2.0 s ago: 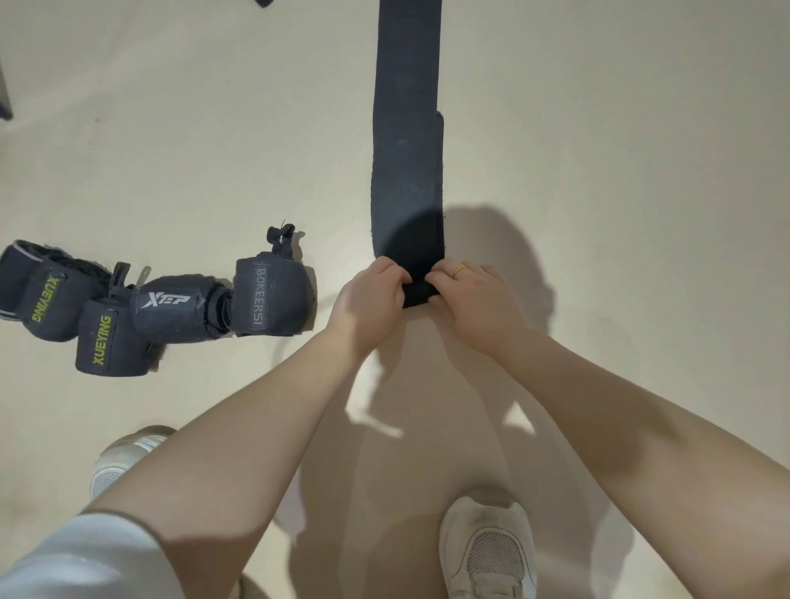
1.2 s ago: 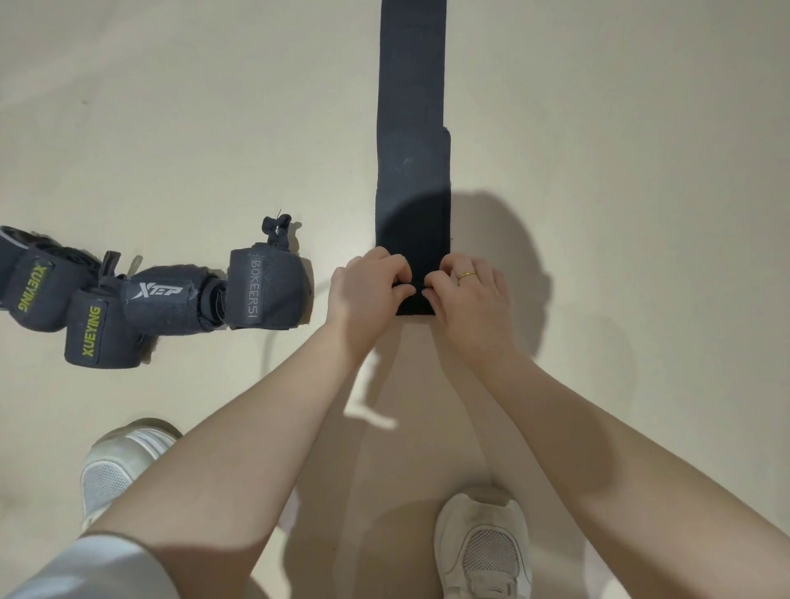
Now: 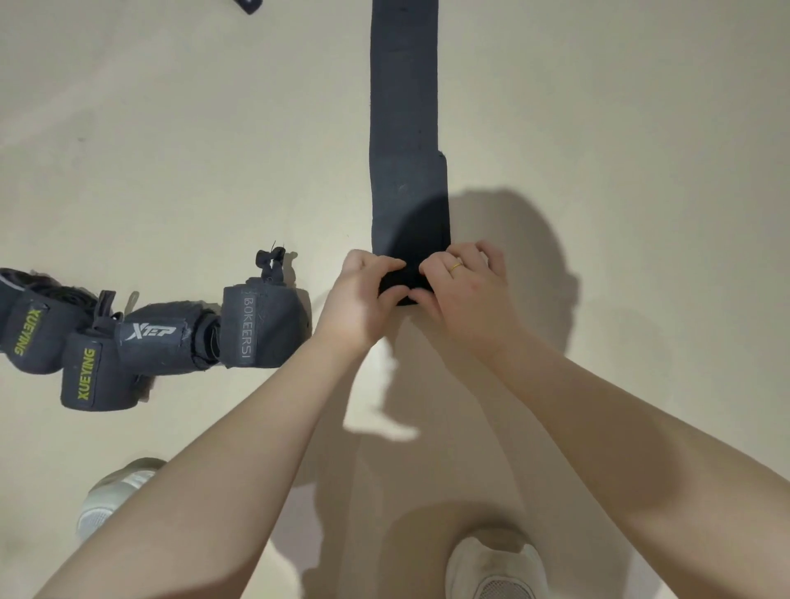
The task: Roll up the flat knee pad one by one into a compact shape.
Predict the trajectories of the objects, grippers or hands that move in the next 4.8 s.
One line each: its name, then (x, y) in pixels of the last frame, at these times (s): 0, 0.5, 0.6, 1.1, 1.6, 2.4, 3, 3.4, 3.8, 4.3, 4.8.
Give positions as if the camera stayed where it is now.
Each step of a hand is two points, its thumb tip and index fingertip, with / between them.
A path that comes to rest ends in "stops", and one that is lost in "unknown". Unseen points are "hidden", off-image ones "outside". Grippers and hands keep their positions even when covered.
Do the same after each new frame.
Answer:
black knee wrap with white label: (409, 167) (406, 182) (386, 200) hidden hidden hidden hidden hidden hidden hidden hidden
left hand: (400, 282)/(398, 256) (363, 278)/(369, 283) (342, 273)/(346, 257) unknown
right hand: (420, 282)/(438, 281) (407, 283)/(403, 258) (391, 286)/(380, 265) unknown

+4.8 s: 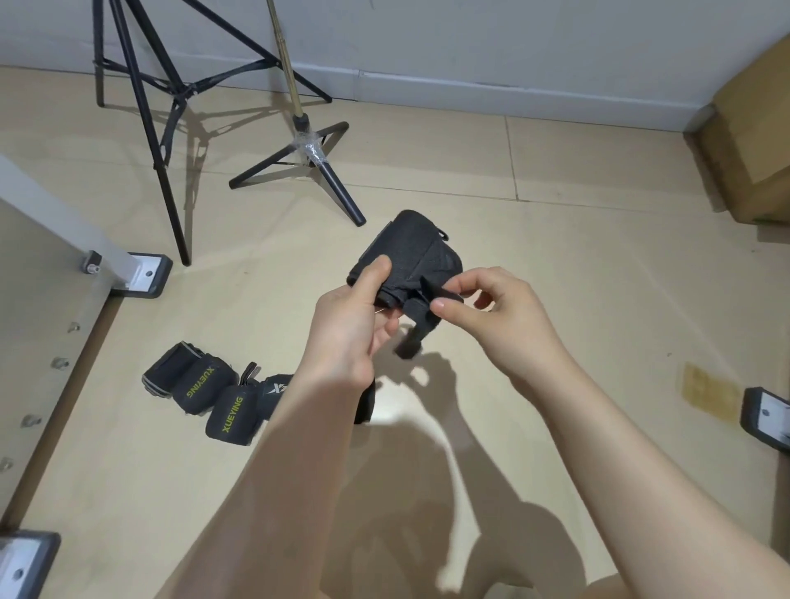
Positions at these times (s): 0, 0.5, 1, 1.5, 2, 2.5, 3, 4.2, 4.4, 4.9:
black knee wrap with white label: (410, 263) (401, 269) (412, 298) (441, 287) (453, 301) (455, 306) (452, 316) (468, 299) (458, 298) (470, 297)
left hand: (388, 259)/(398, 277) (379, 255)/(392, 270) (403, 274)/(415, 287) (445, 304)/(396, 231) (437, 277)/(418, 254) (454, 311)/(431, 261) (449, 282)/(418, 277) (467, 308)/(435, 256) (448, 275)/(438, 272) (472, 321)/(445, 249)
right hand: (429, 300)/(438, 293) (431, 300)/(423, 306) (418, 312)/(417, 243) (458, 258)/(442, 249) (443, 288)/(463, 243) (479, 253)/(446, 274) (452, 299)/(461, 255) (491, 253)/(456, 274) (459, 291)/(481, 235) (496, 261)/(455, 269)

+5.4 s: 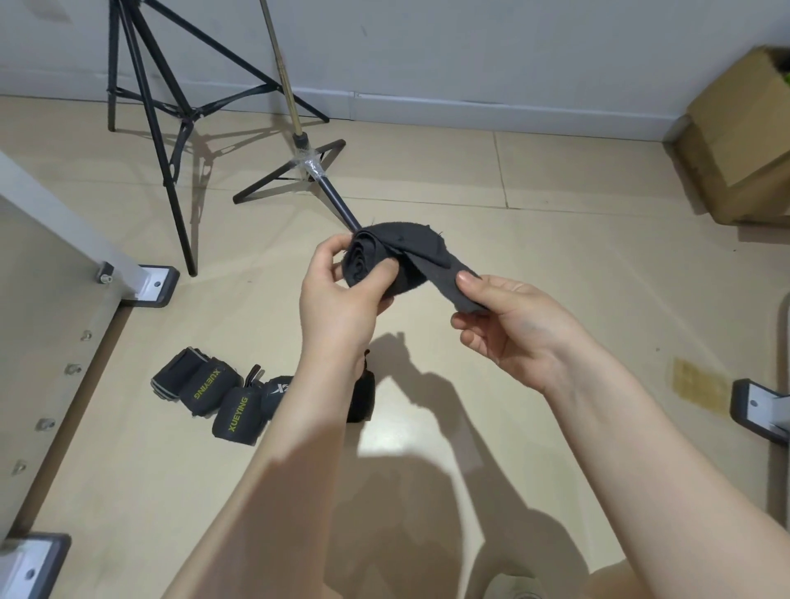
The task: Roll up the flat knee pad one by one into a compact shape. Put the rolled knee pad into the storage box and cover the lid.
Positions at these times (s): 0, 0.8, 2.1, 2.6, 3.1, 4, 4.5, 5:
black knee wrap with white label: (397, 258) (443, 265) (418, 383) (406, 388) (406, 388) (406, 388) (406, 388) hidden
rolled BOKEERSI knee pad: (362, 398) (362, 398) (362, 398) (290, 374) (297, 377) hidden hidden hidden
rolled XUEYING knee pad: (241, 414) (241, 414) (241, 414) (246, 398) (249, 405) hidden hidden hidden
left hand: (394, 256)/(369, 235) (447, 278)/(454, 284) (324, 381)/(332, 376) (260, 404)/(235, 392) (266, 423)/(232, 397) unknown
right hand: (451, 278)/(459, 290) (451, 274)/(477, 275) (406, 392)/(421, 386) (337, 382)/(366, 356) (328, 393)/(356, 360) unknown

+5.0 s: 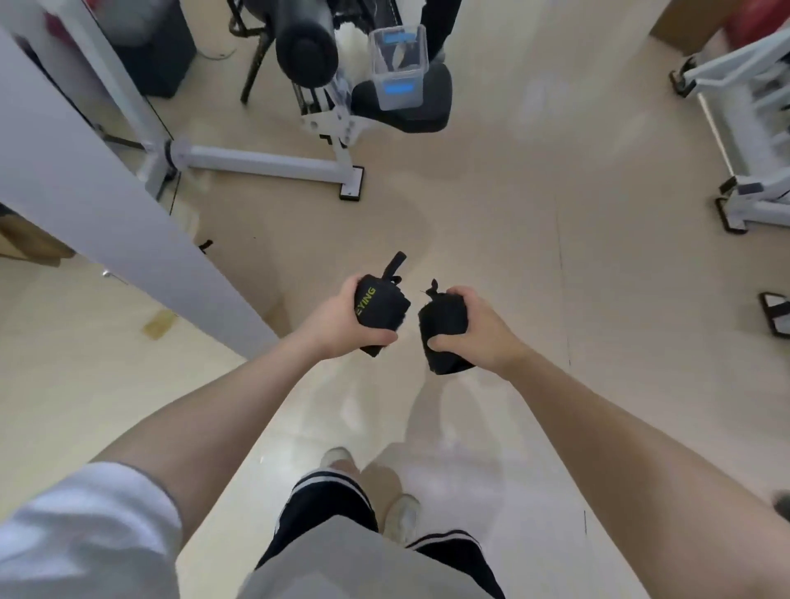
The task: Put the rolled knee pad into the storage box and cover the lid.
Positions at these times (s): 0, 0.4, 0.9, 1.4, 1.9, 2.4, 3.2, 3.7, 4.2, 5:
rolled BOKEERSI knee pad: (446, 332) (444, 169) (438, 23) outside (406, 46) (408, 58) (412, 75) stops
rolled XUEYING knee pad: (380, 308) (395, 166) (386, 46) (382, 36) (388, 62) (390, 84) (392, 105) (388, 76) stops
left hand: (396, 333)/(372, 277) (412, 181)/(388, 153) (403, 49)/(380, 43) (393, 27)/(369, 32) (394, 63)/(372, 55) (382, 78)/(358, 88) (376, 83)/(379, 100) (381, 80)/(379, 97) (434, 185)/(430, 193) outside
right hand: (429, 342)/(442, 294) (431, 186)/(442, 155) (427, 45)/(441, 26) (421, 24)/(387, 8) (417, 61)/(392, 62) (415, 63)/(403, 68) (383, 82)/(389, 94) (390, 55)/(391, 64) (393, 143)/(394, 157) (98, 503)/(109, 499)

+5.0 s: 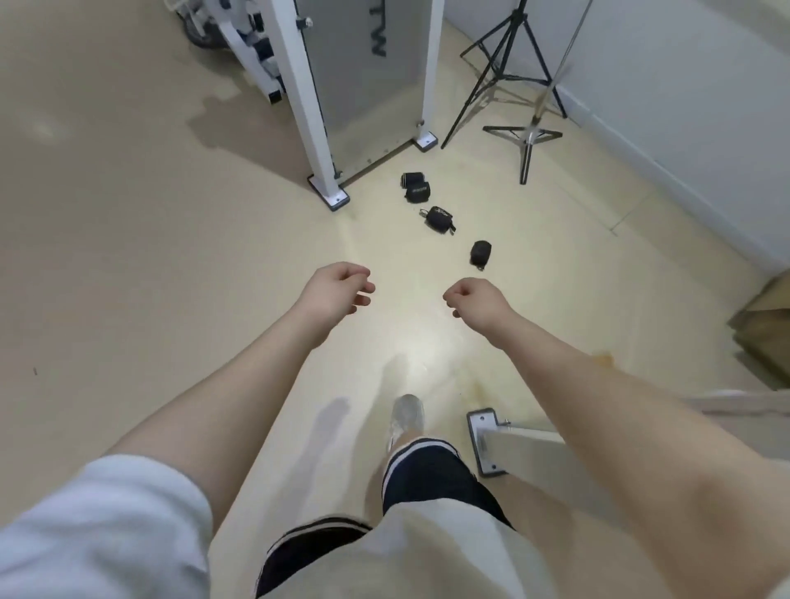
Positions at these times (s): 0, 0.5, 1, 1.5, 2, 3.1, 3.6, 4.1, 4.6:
rolled XTEP knee pad: (439, 220) (439, 220) (439, 220) (437, 217) (461, 176) (497, 383) outside outside outside
rolled XUEYING knee pad: (417, 193) (417, 193) (417, 193) (423, 190) (439, 154) (494, 292) outside outside outside
left hand: (360, 277)/(371, 275) (395, 112)/(401, 115) (414, 150)/(415, 148) (425, 200)/(425, 179) (438, 159)/(436, 147) (463, 291)/(517, 296) outside outside outside
right hand: (452, 296)/(448, 305) (466, 154)/(462, 155) (444, 184)/(446, 187) (433, 227)/(444, 210) (456, 183)/(468, 180) (470, 362)/(512, 411) outside outside outside

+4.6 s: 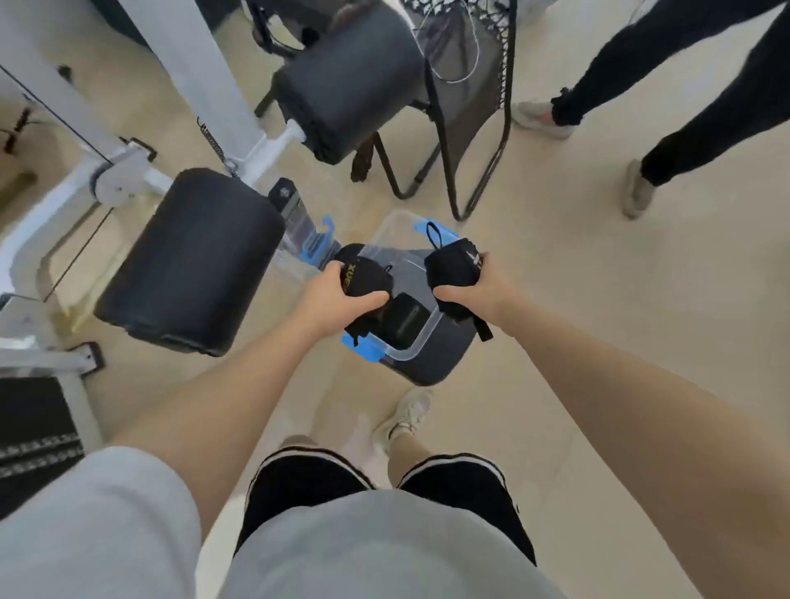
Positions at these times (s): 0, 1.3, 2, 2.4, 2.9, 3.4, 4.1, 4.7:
rolled XTEP knee pad: (454, 274) (421, 253) (408, 258) (400, 254) (409, 252) hidden hidden hidden
rolled XUEYING knee pad: (367, 284) (379, 264) (369, 270) (367, 271) (363, 291) hidden hidden hidden
left hand: (389, 296)/(357, 275) (397, 268)/(403, 261) (374, 282)/(375, 265) (366, 289)/(375, 263) (309, 345)/(306, 333) outside outside outside
right hand: (432, 290)/(464, 265) (403, 226)/(408, 224) (399, 249)/(380, 228) (395, 282)/(385, 251) (373, 289)/(379, 294) outside outside outside

